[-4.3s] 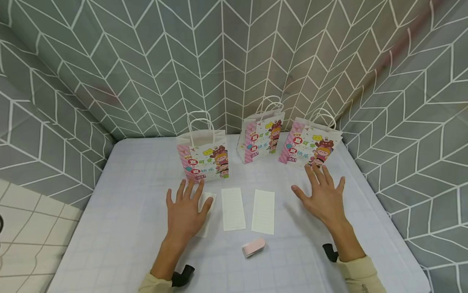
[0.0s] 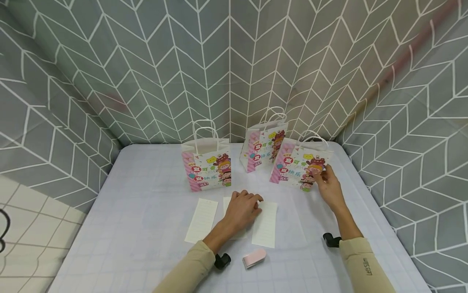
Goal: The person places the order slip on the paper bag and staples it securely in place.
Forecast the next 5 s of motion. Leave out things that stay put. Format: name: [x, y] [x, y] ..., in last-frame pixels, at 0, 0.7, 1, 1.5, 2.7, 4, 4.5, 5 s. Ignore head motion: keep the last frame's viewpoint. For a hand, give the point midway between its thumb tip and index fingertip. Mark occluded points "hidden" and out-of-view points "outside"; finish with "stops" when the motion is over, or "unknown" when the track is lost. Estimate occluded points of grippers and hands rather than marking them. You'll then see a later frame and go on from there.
pink cartoon paper bag: [299, 164] [290, 169] [285, 170] [279, 172] [269, 176] [266, 178] stops
white order slip: [265, 224] [267, 221] [268, 217] [268, 211] [267, 183] [263, 177] stops
left hand: [261, 208] [264, 203] [265, 200] [265, 195] [261, 173] [256, 160] stops
right hand: [317, 167] [306, 170] [302, 170] [296, 171] [285, 176] [279, 180] [281, 171] [274, 164]

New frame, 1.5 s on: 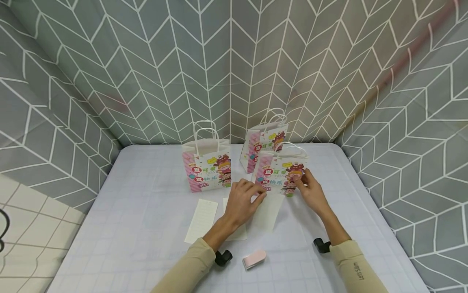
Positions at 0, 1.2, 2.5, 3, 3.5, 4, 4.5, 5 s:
pink cartoon paper bag: [279, 173] [269, 177] [266, 179] stops
white order slip: [268, 212] [267, 184] [264, 178] stops
left hand: [265, 196] [261, 174] [256, 161] [257, 162] stops
right hand: [296, 172] [285, 177] [279, 181] [281, 172] [274, 165] stops

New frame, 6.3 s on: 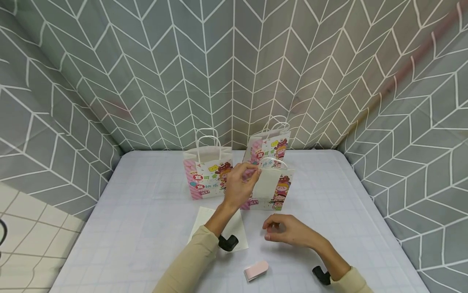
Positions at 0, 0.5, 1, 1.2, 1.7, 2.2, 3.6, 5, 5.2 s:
small pink stapler: [256, 270] [256, 270] [257, 273] [258, 274] [258, 275] [261, 259] [277, 209] [300, 184] [303, 182]
right hand: [264, 236] [260, 255] [261, 266] [262, 269] [264, 274] [265, 260] [283, 211] [300, 189] [303, 186]

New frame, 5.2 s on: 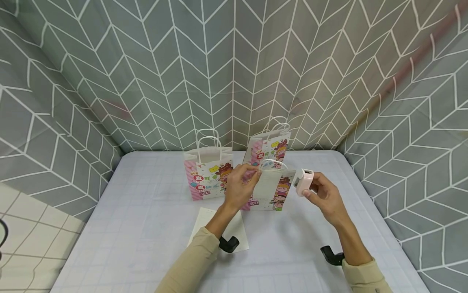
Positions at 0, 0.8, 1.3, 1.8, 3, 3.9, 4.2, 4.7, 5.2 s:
small pink stapler: [303, 182] [299, 158] [283, 161] [275, 168] [272, 169] stops
right hand: [303, 186] [301, 159] [283, 164] [276, 170] [272, 172] stops

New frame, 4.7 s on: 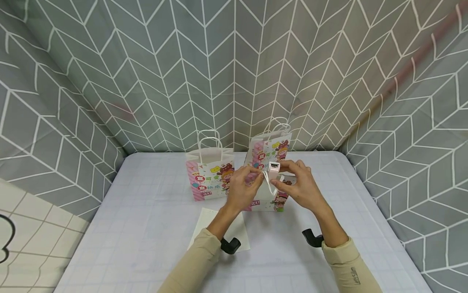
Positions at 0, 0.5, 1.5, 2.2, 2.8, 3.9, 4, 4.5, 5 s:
small pink stapler: [273, 172] [273, 172] [273, 173] [272, 173] [273, 172] [273, 172] [274, 172] [286, 163] [309, 166]
right hand: [273, 175] [272, 175] [273, 177] [273, 178] [272, 177] [273, 176] [274, 176] [287, 166] [309, 169]

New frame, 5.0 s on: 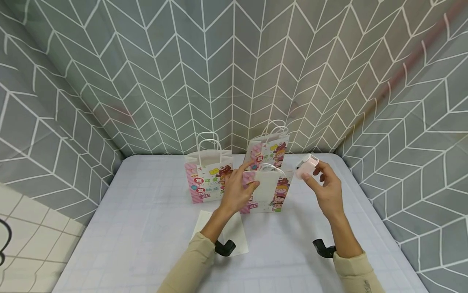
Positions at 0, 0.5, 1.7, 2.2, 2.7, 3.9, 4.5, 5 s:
pink cartoon paper bag: [265, 190] [265, 190] [264, 190] [265, 190] [264, 191] [298, 175] [314, 175] [318, 174]
white order slip: [266, 186] [266, 186] [265, 185] [266, 185] [264, 186] [299, 172] [314, 171] [319, 170]
small pink stapler: [306, 167] [286, 205] [265, 235] stops
left hand: [255, 172] [253, 173] [248, 175] [247, 177] [246, 178] [195, 176] [184, 176] [183, 177]
right hand: [306, 170] [287, 208] [266, 233] [287, 210] [281, 189] [320, 180] [334, 181] [341, 181]

